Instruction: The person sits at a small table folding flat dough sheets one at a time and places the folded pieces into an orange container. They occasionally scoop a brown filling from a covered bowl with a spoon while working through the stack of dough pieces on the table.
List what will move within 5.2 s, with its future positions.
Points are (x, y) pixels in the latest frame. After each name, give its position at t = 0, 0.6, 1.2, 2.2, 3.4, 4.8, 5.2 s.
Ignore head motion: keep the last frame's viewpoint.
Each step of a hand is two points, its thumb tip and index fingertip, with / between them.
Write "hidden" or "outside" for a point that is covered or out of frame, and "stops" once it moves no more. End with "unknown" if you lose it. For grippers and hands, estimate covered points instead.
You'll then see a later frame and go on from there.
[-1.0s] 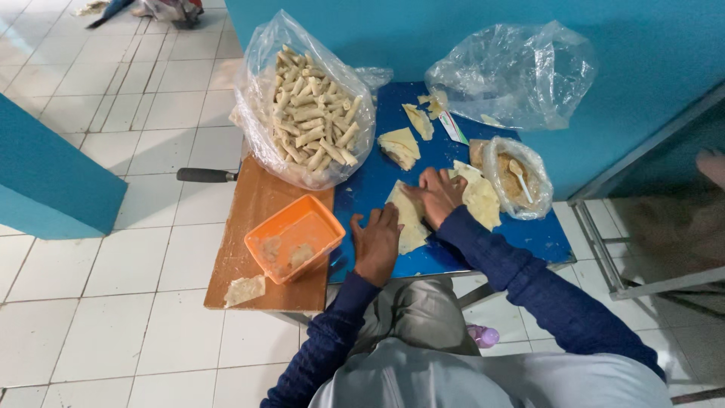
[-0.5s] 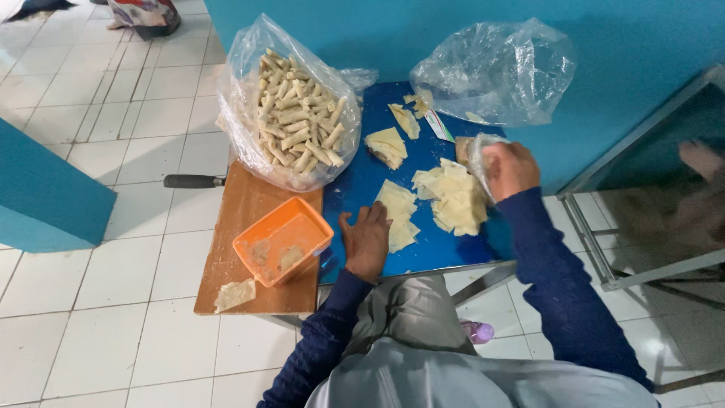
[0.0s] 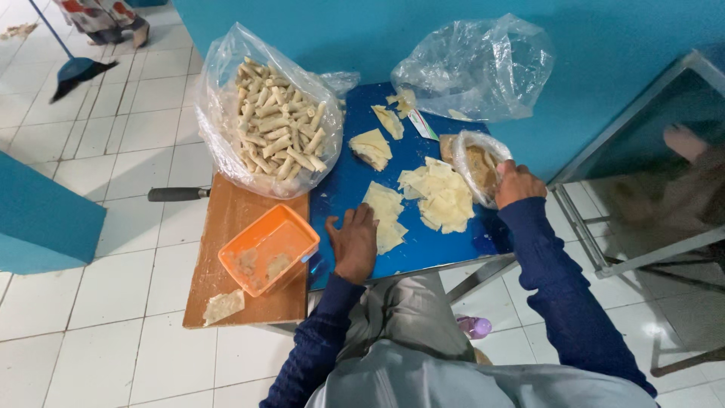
white plastic spoon: (492, 165) (497, 170) (499, 179) (426, 221) (484, 176) stops
left hand: (375, 224)/(373, 214) (376, 224)/(373, 212) (375, 223)/(372, 212) (372, 253)/(356, 246) (381, 256)/(376, 236) (376, 235)/(378, 236) (378, 236)/(377, 235)
right hand: (499, 182)/(504, 167) (505, 184)/(507, 176) (506, 181)/(507, 178) (452, 227)/(445, 225) (484, 200)/(477, 191) (391, 238)/(389, 233) (388, 239)/(389, 232)

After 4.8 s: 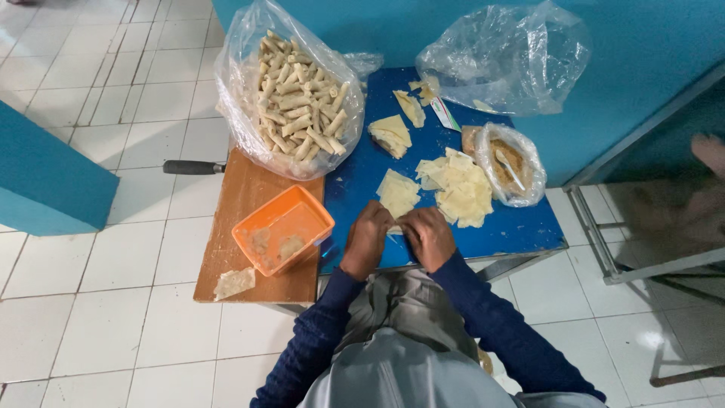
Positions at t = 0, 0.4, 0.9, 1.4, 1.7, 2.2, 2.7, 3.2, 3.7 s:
pale yellow dough sheet: (397, 215) (396, 217) (396, 216) (397, 216) (402, 206) (393, 193) hidden hidden hidden
left hand: (389, 223)/(390, 224) (391, 224)/(390, 223) (389, 218)/(388, 218) (388, 218)/(388, 214) (390, 235)/(392, 221) (395, 243)/(396, 223) stops
right hand: (403, 227)/(402, 222) (400, 228)/(401, 221) (401, 224)/(403, 216) (413, 229)/(403, 214) (411, 216)/(395, 197) (394, 198)/(387, 181) (337, 103)/(337, 63) (517, 175)/(528, 168) (527, 169)/(527, 163)

